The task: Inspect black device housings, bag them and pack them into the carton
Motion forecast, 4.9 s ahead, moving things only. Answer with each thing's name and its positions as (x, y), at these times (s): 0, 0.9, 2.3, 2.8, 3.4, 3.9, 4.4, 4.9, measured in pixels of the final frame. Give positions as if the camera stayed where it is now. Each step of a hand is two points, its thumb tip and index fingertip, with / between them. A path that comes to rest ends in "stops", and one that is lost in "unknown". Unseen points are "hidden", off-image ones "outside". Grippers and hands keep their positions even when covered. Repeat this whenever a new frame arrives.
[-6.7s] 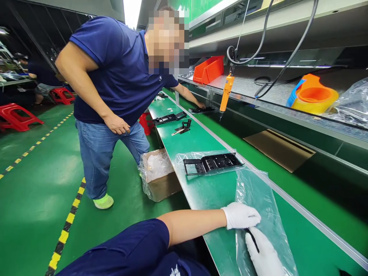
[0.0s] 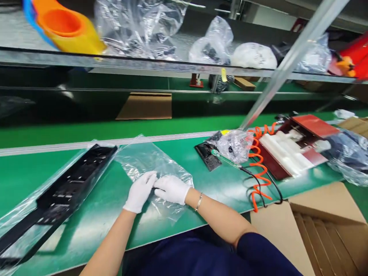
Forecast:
small black plastic part: hidden hidden hidden hidden (244, 138) (189, 191) (169, 200) (166, 203)
left hand: (154, 176)/(157, 174) (116, 182)/(117, 176) (156, 184)/(157, 181) (156, 184)/(157, 180) (156, 183)/(158, 180) (188, 200)/(186, 183) (167, 202)/(169, 198) (160, 205)/(161, 204)

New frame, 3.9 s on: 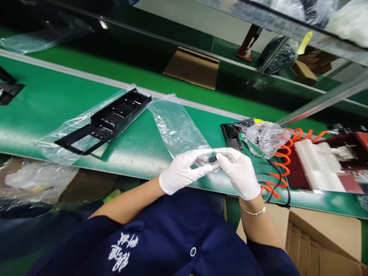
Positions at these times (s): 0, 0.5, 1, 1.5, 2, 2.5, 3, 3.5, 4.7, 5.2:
flat brown cardboard sheet: (192, 68) (192, 68) (192, 68) (192, 68) (192, 68) (192, 68) (192, 68) (192, 68) (206, 71) hidden
small black plastic part: (212, 159) (192, 159) (189, 160) (188, 161) (188, 162) (186, 163) (258, 155) hidden hidden hidden
left hand: (210, 165)/(211, 151) (190, 160)/(190, 158) (184, 160)/(184, 159) (183, 162)/(183, 161) (184, 163)/(184, 170) (182, 164)/(184, 160) (185, 163)/(187, 160) (189, 147)/(191, 147) unknown
right hand: (215, 155)/(210, 153) (191, 157)/(188, 158) (191, 156)/(185, 156) (189, 158)/(184, 158) (187, 162)/(184, 162) (186, 162)/(183, 160) (261, 152)/(258, 151) (289, 126)/(281, 125) (227, 95)/(229, 95) unknown

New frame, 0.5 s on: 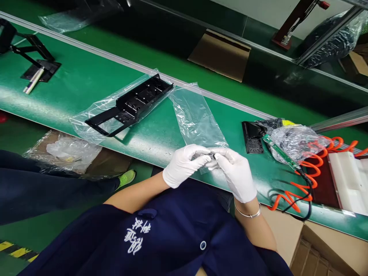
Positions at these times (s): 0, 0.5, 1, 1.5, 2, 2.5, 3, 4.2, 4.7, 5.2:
flat brown cardboard sheet: (220, 54) (220, 54) (220, 54) (220, 54) (220, 54) (220, 54) (220, 54) (233, 60) hidden hidden
small black plastic part: (211, 156) (209, 157) (209, 158) (207, 159) (206, 160) (291, 165) hidden hidden hidden hidden
left hand: (209, 157)/(209, 154) (203, 156)/(203, 155) (203, 158)/(203, 157) (205, 160)/(202, 166) (201, 160)/(204, 157) (204, 160)/(206, 157) (208, 143)/(209, 143) unknown
right hand: (212, 155)/(207, 154) (213, 154)/(204, 152) (211, 156)/(203, 154) (207, 159)/(202, 158) (207, 160)/(201, 156) (298, 163)/(290, 160) (331, 134)/(318, 131) (252, 89)/(255, 90) unknown

